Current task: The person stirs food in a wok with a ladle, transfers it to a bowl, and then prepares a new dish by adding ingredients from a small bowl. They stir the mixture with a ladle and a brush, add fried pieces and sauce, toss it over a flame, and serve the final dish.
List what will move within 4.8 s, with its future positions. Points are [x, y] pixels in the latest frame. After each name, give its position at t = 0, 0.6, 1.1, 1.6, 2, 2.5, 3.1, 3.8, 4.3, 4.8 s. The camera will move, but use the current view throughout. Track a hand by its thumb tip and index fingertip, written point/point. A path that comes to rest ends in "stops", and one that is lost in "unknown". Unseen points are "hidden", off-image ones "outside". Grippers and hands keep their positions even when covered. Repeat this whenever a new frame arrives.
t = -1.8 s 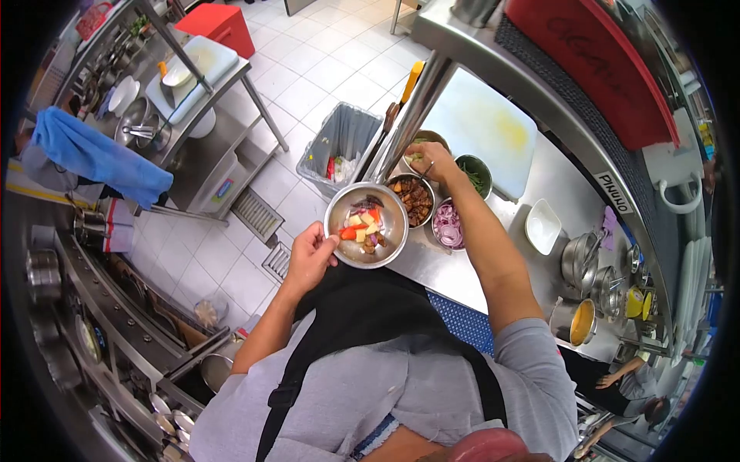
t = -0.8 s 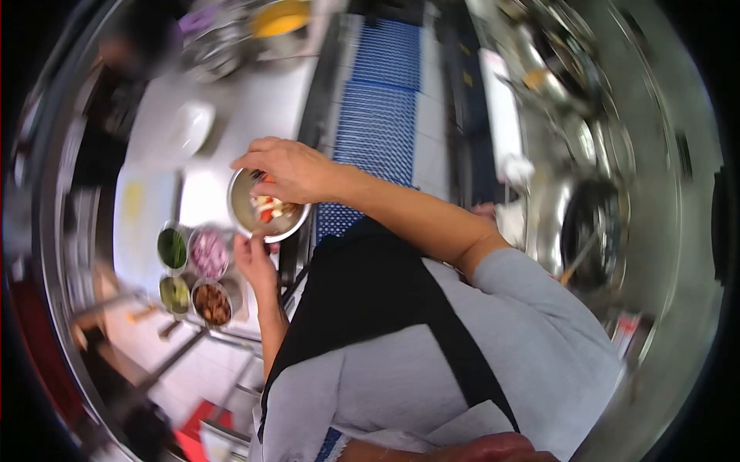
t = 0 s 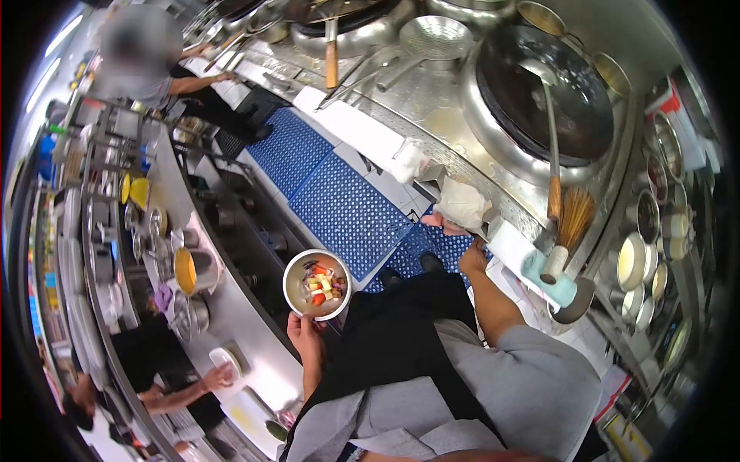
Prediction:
small steel bowl: [317, 284] [360, 195] [537, 80] [556, 70] [561, 66] [378, 112] [270, 228] [248, 332] [240, 344] [240, 344]
long steel ladle: [552, 129] [552, 129] [603, 147] [675, 241] [665, 231] [664, 220] [609, 158] [580, 122] [562, 119] [562, 119]
chopped mixed vegetables: [323, 284] [366, 194] [506, 79] [546, 105] stops
left hand: [306, 310]/[308, 314] [335, 213]/[336, 220] [510, 92]/[507, 91] [520, 89]/[522, 85] [524, 82]/[514, 85] [372, 142]/[370, 149] [278, 242]/[280, 247] [255, 334]/[261, 327] [318, 290]/[321, 291] [342, 285]/[348, 290]
right hand: [465, 258]/[479, 238] [471, 260]/[476, 247] [587, 217]/[591, 199] [639, 293]/[649, 281] [645, 269]/[650, 258] [657, 245]/[655, 245] [612, 206]/[611, 203] [578, 182]/[590, 158] [535, 155]/[541, 130] [326, 90]/[331, 55]

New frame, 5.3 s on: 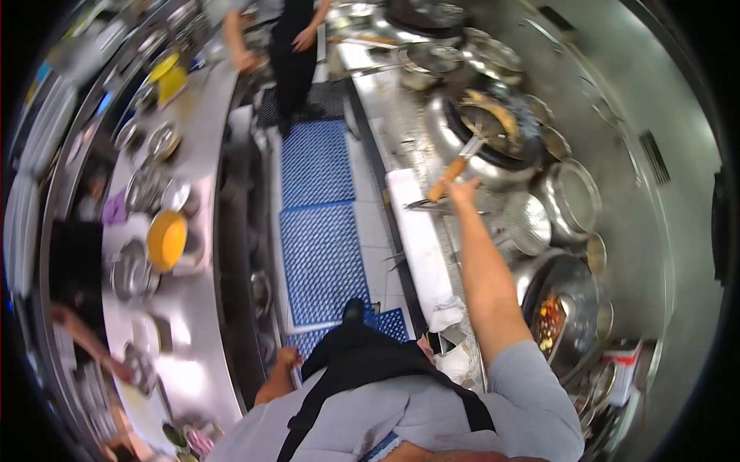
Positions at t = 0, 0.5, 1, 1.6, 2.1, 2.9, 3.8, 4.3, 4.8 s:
mesh strainer with wooden handle: [480, 129] [496, 119] [507, 118] [486, 110] [478, 105] [556, 207] [532, 116] [486, 95] [507, 84]
pale fried meat pieces: hidden hidden [483, 120] [470, 103] [475, 101] [543, 223] [524, 213] stops
golden fried chunks: hidden hidden hidden [508, 126] [508, 126] [508, 126] [508, 126] [466, 92] [481, 99]
left hand: [296, 346]/[300, 351] [311, 307]/[313, 309] [292, 328]/[294, 330] [291, 318]/[294, 321] [295, 315]/[296, 318] [302, 308]/[303, 310] [276, 282]/[279, 285] [270, 240]/[272, 243] [272, 252]/[273, 258]
right hand: [440, 179]/[480, 178] [499, 170]/[507, 166] [516, 163]/[513, 166] [499, 150]/[495, 153] [496, 149]/[493, 151] [545, 296]/[559, 278] [525, 165]/[525, 161] [488, 145]/[488, 143] [505, 144]/[509, 134]

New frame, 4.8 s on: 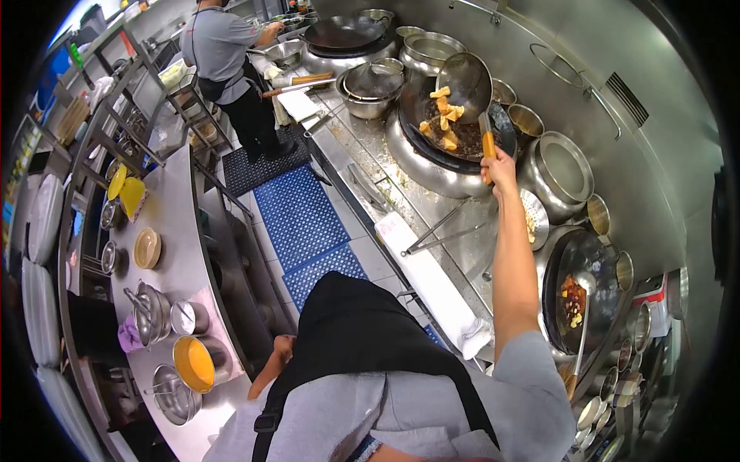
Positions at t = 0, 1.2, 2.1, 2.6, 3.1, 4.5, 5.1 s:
mesh strainer with wooden handle: [464, 88] [426, 83] [465, 105] [450, 81] [494, 57] [470, 115] [441, 113]
golden fried chunks: [443, 118] [409, 112] [432, 117] [425, 118] [450, 129] [450, 129] [440, 127]
left hand: [293, 333]/[296, 337] [272, 272]/[277, 275] [283, 284]/[283, 286] [286, 280]/[286, 282] [279, 286]/[280, 289] [282, 265]/[285, 269] [285, 279]/[287, 279]
right hand: [483, 160]/[483, 146] [458, 159]/[464, 144] [474, 168]/[477, 160] [471, 158]/[475, 147] [503, 119]/[511, 108] [481, 176]/[482, 172] [462, 165]/[459, 166]

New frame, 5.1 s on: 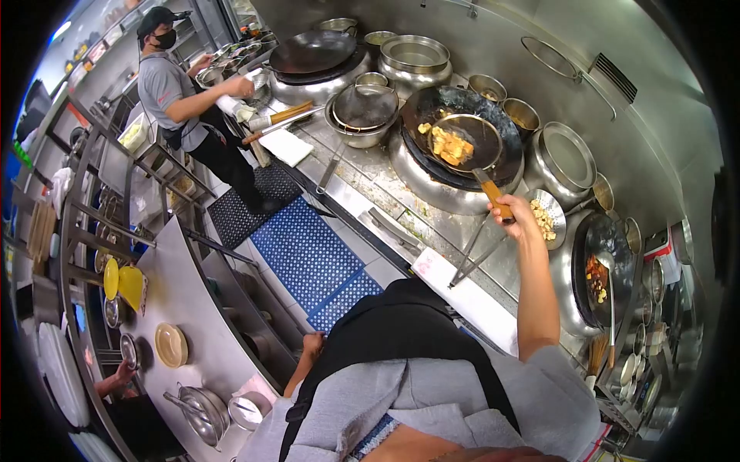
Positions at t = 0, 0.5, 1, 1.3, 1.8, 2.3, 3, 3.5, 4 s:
mesh strainer with wooden handle: [466, 143] [504, 133] [462, 123] [452, 131] [451, 119] [378, 88] [428, 61] [501, 123] [470, 130]
golden fried chunks: [450, 146] [491, 143] [439, 126] [432, 132] [438, 121] [373, 98] [363, 105] stops
left hand: [324, 334]/[325, 333] [328, 338]/[327, 337] [327, 342]/[327, 341] [328, 342]/[328, 341] [327, 338]/[328, 336] [328, 351]/[329, 348] [322, 349]/[323, 346] [329, 348]/[329, 346] [318, 333]/[321, 335]
right hand: [499, 198]/[493, 196] [506, 192]/[505, 190] [472, 183]/[472, 182] [473, 183]/[470, 184] [479, 181]/[478, 182] [409, 145]/[408, 140] [460, 137]/[465, 120] [510, 193]/[513, 180] [488, 188]/[485, 186]

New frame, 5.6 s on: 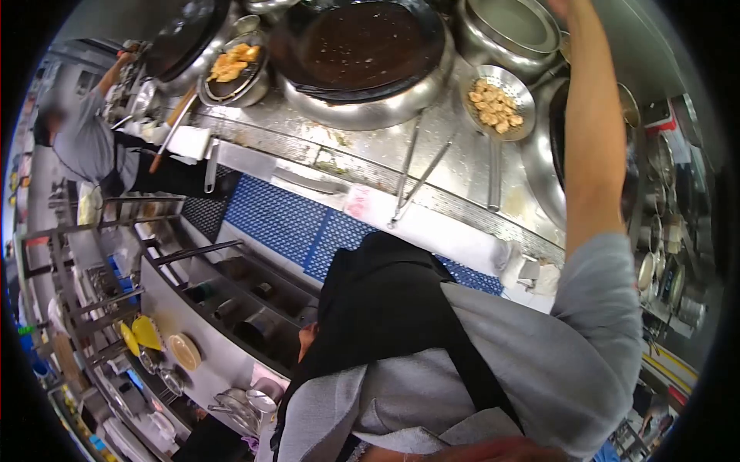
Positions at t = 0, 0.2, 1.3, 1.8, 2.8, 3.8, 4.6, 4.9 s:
long steel ladle: [616, 198] [616, 198] [616, 198] [616, 198] [616, 198] [616, 198] [621, 218] [618, 228]
single fried meat piece: hidden hidden [509, 145] [511, 164] hidden hidden hidden hidden

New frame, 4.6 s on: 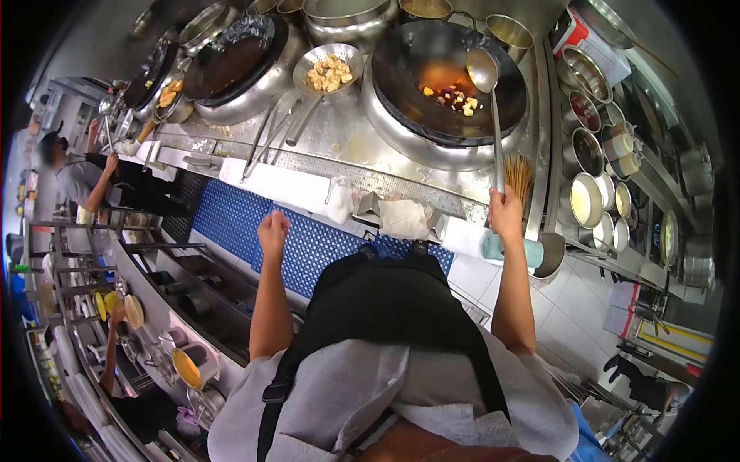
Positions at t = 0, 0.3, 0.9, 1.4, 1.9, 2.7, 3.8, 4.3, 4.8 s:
long steel ladle: [496, 127] [496, 140] [497, 141] [496, 141] [496, 134] [496, 133] [526, 120] [508, 161] [521, 120]
perforated steel skimmer: [328, 70] [328, 70] [346, 46] [356, 9] [326, 79] [327, 67] stops
pale fried meat pieces: [330, 74] [330, 74] [328, 50] [442, 86] [442, 86] [442, 86] [439, 99] [449, 96] [451, 92]
left hand: [276, 210]/[283, 217] [281, 115]/[291, 126] [325, 134]/[322, 137] [338, 113]/[327, 104] [292, 192]/[278, 175] [372, 104]/[369, 98] [457, 159]/[447, 158] [459, 149]/[450, 150] [455, 147]/[446, 147]
right hand: [493, 191]/[494, 185] [483, 209]/[484, 211] [482, 208]/[486, 212] [480, 209]/[486, 208] [486, 213]/[493, 203] [496, 216]/[499, 201] [509, 220]/[509, 213] [553, 240]/[552, 215] [523, 208]/[523, 192]

